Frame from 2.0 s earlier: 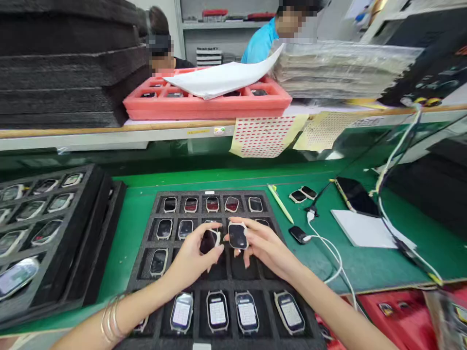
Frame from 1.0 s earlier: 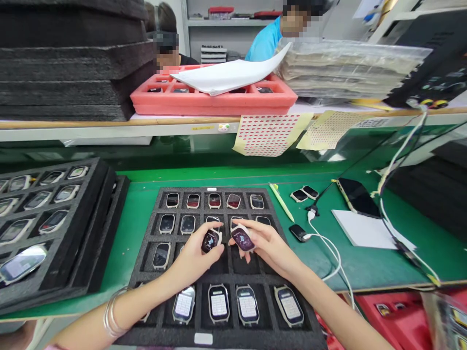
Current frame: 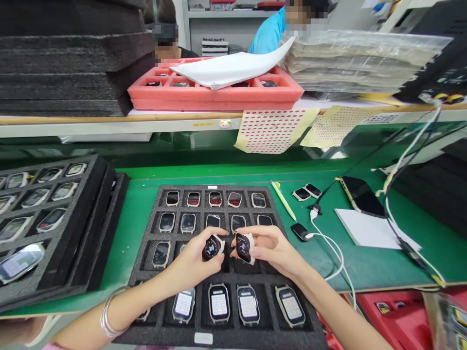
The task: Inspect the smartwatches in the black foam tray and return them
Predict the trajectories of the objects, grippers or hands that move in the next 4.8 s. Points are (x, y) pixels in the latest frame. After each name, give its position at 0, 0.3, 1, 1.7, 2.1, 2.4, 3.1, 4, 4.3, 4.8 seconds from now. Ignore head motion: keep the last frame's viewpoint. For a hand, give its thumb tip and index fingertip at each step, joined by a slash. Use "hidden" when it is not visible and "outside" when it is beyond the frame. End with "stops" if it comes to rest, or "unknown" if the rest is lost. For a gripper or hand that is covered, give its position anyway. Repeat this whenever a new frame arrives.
silver smartwatch: (212, 248) (209, 243) (208, 244) (214, 238) (216, 240) (215, 240) (210, 243) stops
silver smartwatch: (244, 248) (244, 248) (244, 246) (241, 236) (244, 237) (243, 238) (244, 250) stops
left hand: (220, 254)/(228, 234) (217, 250)/(224, 229) (215, 248)/(223, 229) (217, 236)/(221, 226) (217, 239)/(222, 226) (221, 246)/(222, 228) (218, 249)/(223, 229) (216, 252)/(223, 237) (216, 251)/(223, 235) (215, 249)/(222, 232)
right hand: (250, 251)/(237, 231) (249, 254)/(236, 231) (249, 249)/(237, 229) (245, 234)/(233, 216) (246, 236)/(237, 215) (246, 237)/(236, 214) (250, 254)/(238, 232) stops

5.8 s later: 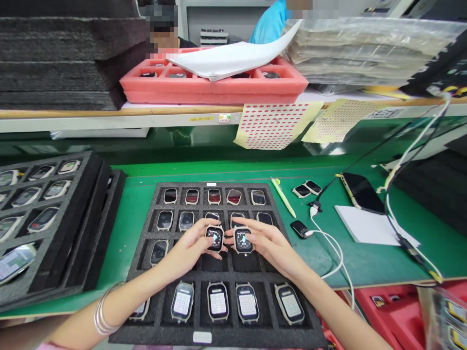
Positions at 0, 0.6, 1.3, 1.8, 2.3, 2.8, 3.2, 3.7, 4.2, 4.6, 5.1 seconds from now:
silver smartwatch: (214, 238) (208, 239) (208, 240) (208, 241) (211, 249) (209, 246) (208, 243) (208, 239) (214, 239) stops
left hand: (217, 237)/(221, 223) (218, 246)/(220, 228) (219, 246)/(222, 227) (216, 248)/(222, 230) (218, 255)/(227, 237) (218, 252)/(225, 233) (216, 249)/(223, 231) (217, 248)/(221, 224) (216, 239)/(221, 224) (217, 238)/(223, 225) (219, 244)/(223, 229)
right hand: (245, 235)/(233, 217) (246, 241)/(233, 214) (247, 247)/(233, 225) (246, 251)/(233, 229) (247, 253)/(234, 230) (247, 255)/(233, 231) (247, 252)/(233, 230) (247, 247)/(231, 223) (244, 239)/(233, 215) (244, 239)/(233, 216) (241, 258)/(231, 218)

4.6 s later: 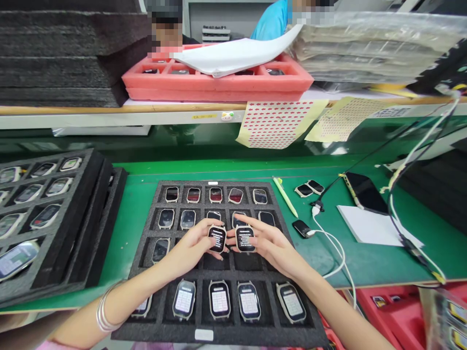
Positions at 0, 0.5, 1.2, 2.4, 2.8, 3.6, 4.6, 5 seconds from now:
silver smartwatch: (217, 239) (218, 240) (219, 244) (214, 253) stops
silver smartwatch: (244, 239) (244, 241) (247, 253) stops
silver smartwatch: (267, 219) (267, 219) (264, 222) (250, 212) (239, 215) (234, 215) (234, 223) (234, 224)
silver smartwatch: hidden hidden hidden (192, 253) (192, 219) (206, 228) (201, 225) (201, 226)
left hand: (219, 237)/(225, 224) (221, 243)/(225, 228) (229, 240)/(225, 233) (191, 250)/(191, 246) (199, 211)/(204, 212) (217, 232)/(217, 211) (209, 231)/(214, 213) (208, 231)/(214, 214)
right hand: (247, 238)/(235, 215) (243, 257)/(233, 217) (265, 217)/(263, 214) (259, 209)/(246, 195) (245, 212)/(233, 195) (241, 213)/(228, 200) (240, 225)/(229, 209) (239, 227)/(229, 210)

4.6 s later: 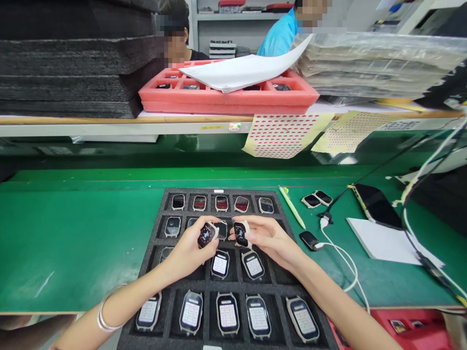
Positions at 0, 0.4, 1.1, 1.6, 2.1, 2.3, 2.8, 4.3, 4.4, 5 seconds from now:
left hand: (214, 240)/(220, 222) (214, 240)/(220, 223) (215, 239)/(219, 220) (212, 229)/(218, 217) (215, 233)/(221, 219) (217, 235)/(221, 220) (213, 242)/(219, 225) (210, 242)/(218, 225) stops
right hand: (246, 236)/(235, 218) (246, 238)/(235, 220) (247, 236)/(236, 220) (247, 225)/(236, 208) (245, 227)/(236, 209) (245, 228)/(236, 208) (246, 241)/(236, 222) (244, 244)/(234, 226) stops

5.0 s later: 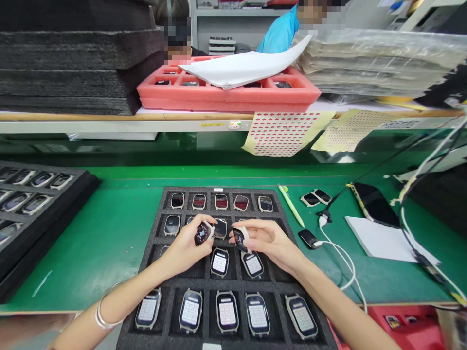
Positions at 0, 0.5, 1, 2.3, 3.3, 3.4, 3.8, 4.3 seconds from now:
silver smartwatch: (203, 232) (211, 231) (213, 234) (207, 241) (205, 238) stops
left hand: (209, 239)/(216, 223) (212, 231)/(217, 217) (215, 232)/(221, 220) (214, 247)/(221, 229) (212, 245)/(220, 227) stops
right hand: (244, 242)/(234, 224) (245, 229)/(232, 212) (244, 230)/(233, 212) (245, 251)/(233, 229) (244, 251)/(233, 230) (245, 250)/(233, 231) stops

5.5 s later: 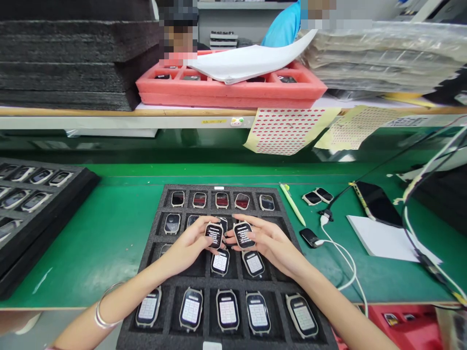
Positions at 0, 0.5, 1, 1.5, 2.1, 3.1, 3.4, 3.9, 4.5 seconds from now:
silver smartwatch: (244, 234) (243, 233) (275, 226) hidden hidden hidden hidden hidden hidden
silver smartwatch: (214, 235) (214, 235) (214, 240) (213, 238) (188, 272) (187, 276) stops
silver smartwatch: hidden hidden (246, 228) (246, 228) (244, 238) (231, 219) (226, 222) (231, 225) (228, 230)
silver smartwatch: (165, 251) (165, 251) (165, 251) (165, 251) hidden (162, 256) (182, 216) (197, 223) (196, 227)
left hand: (215, 238)/(221, 222) (216, 240)/(220, 223) (223, 238)/(220, 229) (222, 250)/(221, 226) (204, 287)/(201, 261) (166, 249)/(167, 250) (185, 204)/(194, 197) (209, 222)/(208, 204) (204, 231)/(207, 211)
right hand: (247, 232)/(234, 214) (243, 250)/(235, 211) (272, 233)/(268, 214) (246, 231)/(241, 223) (242, 237)/(240, 229) (237, 214)/(228, 198) (230, 218)/(219, 201) (236, 219)/(220, 206) (233, 230)/(221, 213)

